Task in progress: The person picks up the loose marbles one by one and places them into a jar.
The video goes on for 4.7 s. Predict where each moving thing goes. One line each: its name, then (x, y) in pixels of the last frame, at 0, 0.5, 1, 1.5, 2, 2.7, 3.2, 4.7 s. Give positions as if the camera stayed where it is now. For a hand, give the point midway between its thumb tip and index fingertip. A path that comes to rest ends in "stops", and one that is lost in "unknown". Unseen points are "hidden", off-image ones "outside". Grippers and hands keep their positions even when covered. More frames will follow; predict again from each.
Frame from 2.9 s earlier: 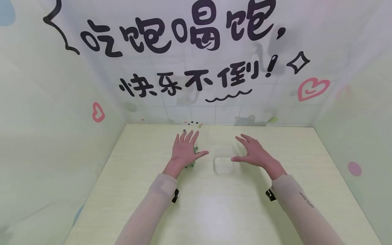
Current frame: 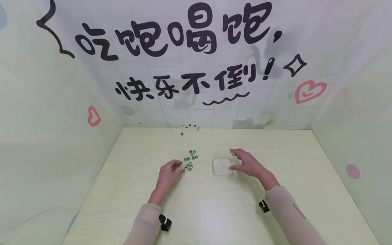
blue glass marble: hidden (184, 171) (184, 171) (183, 170) (184, 170) (188, 167) (195, 166) (207, 165)
left hand: (178, 166) (177, 169) (177, 170) (178, 170) (178, 170) (183, 166) (189, 163) (202, 163)

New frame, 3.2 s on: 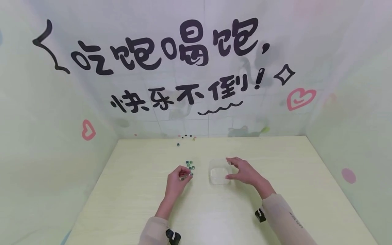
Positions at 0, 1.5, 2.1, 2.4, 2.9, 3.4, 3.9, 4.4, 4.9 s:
blue glass marble: (191, 175) (202, 174) (205, 174) (206, 174) (208, 175) (212, 172) stops
left hand: (186, 173) (198, 172) (201, 173) (203, 173) (206, 172) (205, 172) (200, 170) (195, 169) (188, 167)

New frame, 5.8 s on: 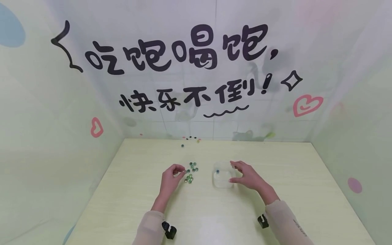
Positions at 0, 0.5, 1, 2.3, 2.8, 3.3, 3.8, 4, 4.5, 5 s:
pale green glass marble: (186, 180) (186, 180) (186, 180) (186, 180) (187, 178) (196, 175) (207, 175) (210, 174) (217, 176) (219, 177)
left hand: (180, 170) (179, 175) (180, 179) (180, 178) (182, 178) (190, 174) (201, 173) (204, 172) (211, 173) (214, 175)

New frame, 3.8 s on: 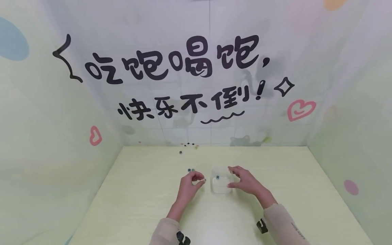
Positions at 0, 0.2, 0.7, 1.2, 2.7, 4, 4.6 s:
pale green glass marble: (205, 180) (208, 179) (214, 180) (217, 181) hidden hidden hidden
left hand: (199, 178) (202, 177) (209, 178) (211, 179) (197, 173) (182, 164) (177, 160)

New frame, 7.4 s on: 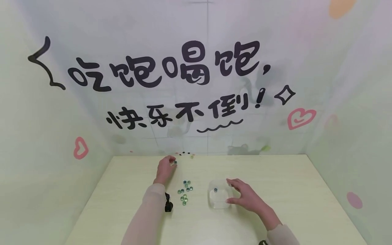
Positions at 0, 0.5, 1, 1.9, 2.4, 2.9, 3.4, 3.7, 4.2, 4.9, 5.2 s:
dark teal glass marble: (176, 162) (176, 162) (178, 162) (182, 164) (182, 163) (192, 170) (200, 182) (203, 185) (207, 189) (210, 207) (210, 207)
left hand: (171, 162) (171, 162) (171, 162) (177, 164) (177, 164) (186, 170) (193, 182) (197, 185) (201, 189) (203, 190) (196, 189)

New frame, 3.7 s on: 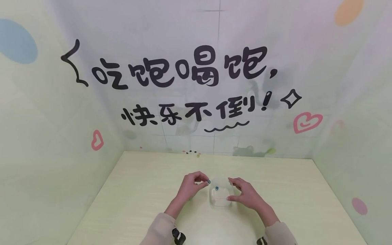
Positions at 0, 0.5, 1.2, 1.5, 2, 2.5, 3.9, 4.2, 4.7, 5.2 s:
dark teal glass marble: (209, 182) (212, 185) (214, 203) stops
left hand: (203, 181) (206, 185) (208, 186) (202, 185) (192, 183) (186, 181) (180, 185) stops

